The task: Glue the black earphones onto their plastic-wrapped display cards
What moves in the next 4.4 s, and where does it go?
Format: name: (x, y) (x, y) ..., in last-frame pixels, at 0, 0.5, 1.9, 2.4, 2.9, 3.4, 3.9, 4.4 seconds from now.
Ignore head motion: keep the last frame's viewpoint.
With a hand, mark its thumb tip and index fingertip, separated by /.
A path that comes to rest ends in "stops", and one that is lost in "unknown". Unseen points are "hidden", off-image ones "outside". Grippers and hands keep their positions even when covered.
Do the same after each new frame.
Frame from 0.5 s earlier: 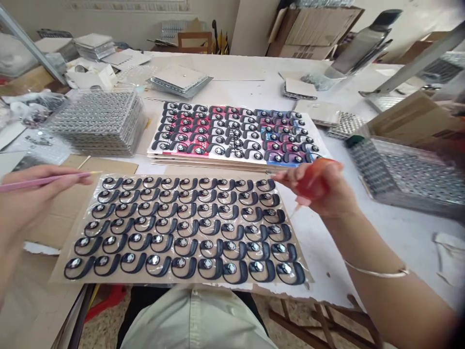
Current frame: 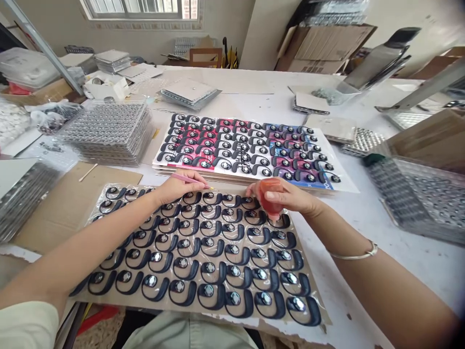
pink wax picker pen: (190, 180) (194, 183) (194, 220) (197, 230) (198, 241) (201, 258) stops
red-orange glue bottle: (272, 198) (277, 199) (272, 169) (245, 184) (240, 186) (232, 188) stops
plastic-wrapped brown card of black earphones: (198, 245) (198, 244) (196, 256) stops
left hand: (206, 185)/(206, 186) (209, 189)/(208, 189) (204, 214)/(211, 212) (206, 223)/(213, 219) (205, 226)/(211, 223) (209, 231)/(210, 229) (208, 230)/(211, 228) (208, 230)/(213, 226)
right hand: (268, 193)/(270, 189) (274, 197)/(270, 205) (272, 152)/(262, 168) (239, 177)/(237, 184) (233, 180)/(233, 185) (220, 187)/(225, 192) stops

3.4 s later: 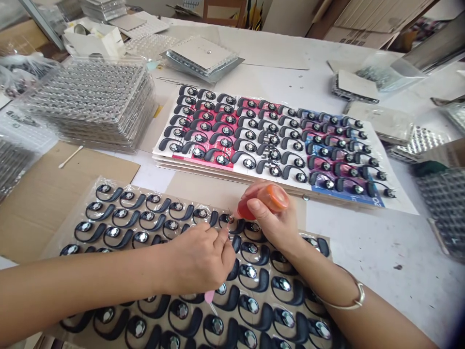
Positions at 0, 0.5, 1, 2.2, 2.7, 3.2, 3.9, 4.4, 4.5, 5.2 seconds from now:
pink wax picker pen: (211, 288) (211, 288) (211, 289) (210, 291) (209, 292) (207, 291) (206, 291) (206, 289) (205, 287) (205, 261)
red-orange glue bottle: (262, 202) (261, 202) (261, 202) (265, 208) (265, 211) (276, 213) (271, 214) (270, 216) (270, 217) (268, 220)
left hand: (222, 250)/(222, 246) (221, 250)/(223, 245) (221, 249)/(227, 243) (222, 252)/(227, 244) (221, 250)/(227, 243) (221, 251)/(227, 243) (220, 250)/(226, 243) (221, 250)/(225, 243) (221, 250)/(225, 244) (211, 240)/(217, 241)
right hand: (247, 200)/(248, 202) (247, 200)/(247, 201) (246, 201)/(248, 202) (244, 208)/(250, 204) (242, 212)/(249, 209) (255, 212)/(260, 206) (248, 213)/(255, 205) (245, 216)/(253, 210) (245, 216)/(253, 211) (244, 219)/(251, 217)

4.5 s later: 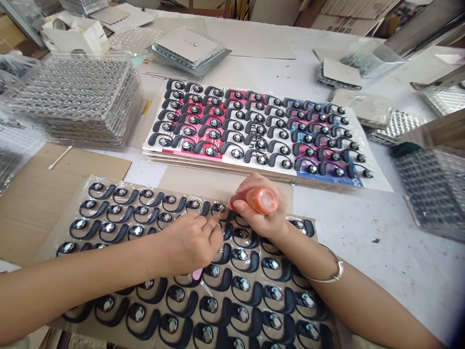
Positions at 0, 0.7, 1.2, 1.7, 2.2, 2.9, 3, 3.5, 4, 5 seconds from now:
pink wax picker pen: (199, 270) (198, 248) (199, 234) (198, 229) (199, 221) (172, 196) (154, 195) (112, 211) (135, 229) (192, 268)
red-orange glue bottle: (255, 201) (254, 204) (255, 204) (254, 207) (254, 206) (253, 206) (254, 206) (252, 206) (250, 206) (280, 171)
left hand: (213, 236)/(217, 231) (203, 228)/(209, 229) (203, 222)/(206, 225) (208, 220)/(215, 220) (208, 217)/(215, 218) (191, 195)/(195, 192) (174, 192)/(179, 188) (139, 205)/(144, 197) (159, 222)/(166, 213) (200, 252)/(211, 250)
right hand: (233, 202)/(239, 197) (231, 204)/(239, 202) (232, 204)/(239, 203) (231, 207)/(238, 203) (233, 208)/(239, 202) (234, 208)/(239, 202) (234, 208)/(239, 202) (232, 207)/(238, 201) (232, 207)/(235, 200) (291, 146)/(268, 164)

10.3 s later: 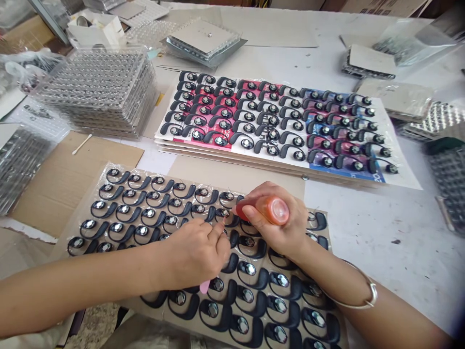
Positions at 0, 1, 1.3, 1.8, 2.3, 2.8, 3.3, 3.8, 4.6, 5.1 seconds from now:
pink wax picker pen: (206, 282) (204, 283) (204, 282) (203, 282) (204, 281) (202, 273) (201, 272) (200, 263) (200, 226) (200, 221)
red-orange glue bottle: (263, 209) (271, 210) (268, 210) (267, 213) (268, 215) (270, 218) (268, 217) (268, 217) (267, 220) (266, 221)
left hand: (217, 243)/(223, 239) (216, 244)/(222, 237) (218, 244)/(223, 238) (218, 246)/(222, 239) (216, 246)/(220, 241) (211, 244)/(219, 240) (209, 243)/(219, 238) (208, 239)/(219, 234) (213, 224)/(219, 223) (212, 222)/(219, 220)
right hand: (242, 207)/(249, 202) (251, 206)/(258, 202) (249, 206)/(256, 202) (246, 209)/(253, 203) (245, 212)/(253, 206) (248, 214)/(254, 208) (247, 212)/(254, 207) (247, 213)/(253, 207) (247, 218)/(252, 210) (247, 219)/(251, 210)

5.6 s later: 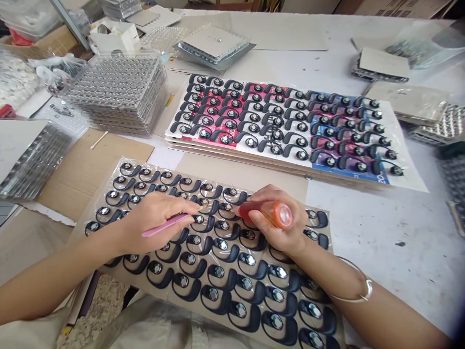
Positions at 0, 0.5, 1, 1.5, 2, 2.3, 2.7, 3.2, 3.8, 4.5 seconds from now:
pink wax picker pen: (171, 223) (161, 231) (184, 243) (184, 232) (200, 260) (199, 268) (199, 292) (199, 295) stops
red-orange glue bottle: (266, 213) (263, 212) (264, 211) (330, 168) (293, 208) (273, 213) (258, 215) stops
left hand: (189, 218)/(198, 214) (180, 225)/(191, 218) (197, 235)/(208, 231) (199, 228)/(205, 224) (212, 246)/(223, 243) (211, 251)/(223, 247) (215, 257)/(219, 252) (216, 256)/(219, 251) (212, 261)/(218, 253) (211, 261)/(219, 252)
right hand: (249, 210)/(253, 206) (246, 210)/(251, 202) (246, 209)/(251, 205) (340, 144)/(324, 157) (292, 196)/(281, 193) (259, 209)/(261, 205) (239, 215)/(245, 210) stops

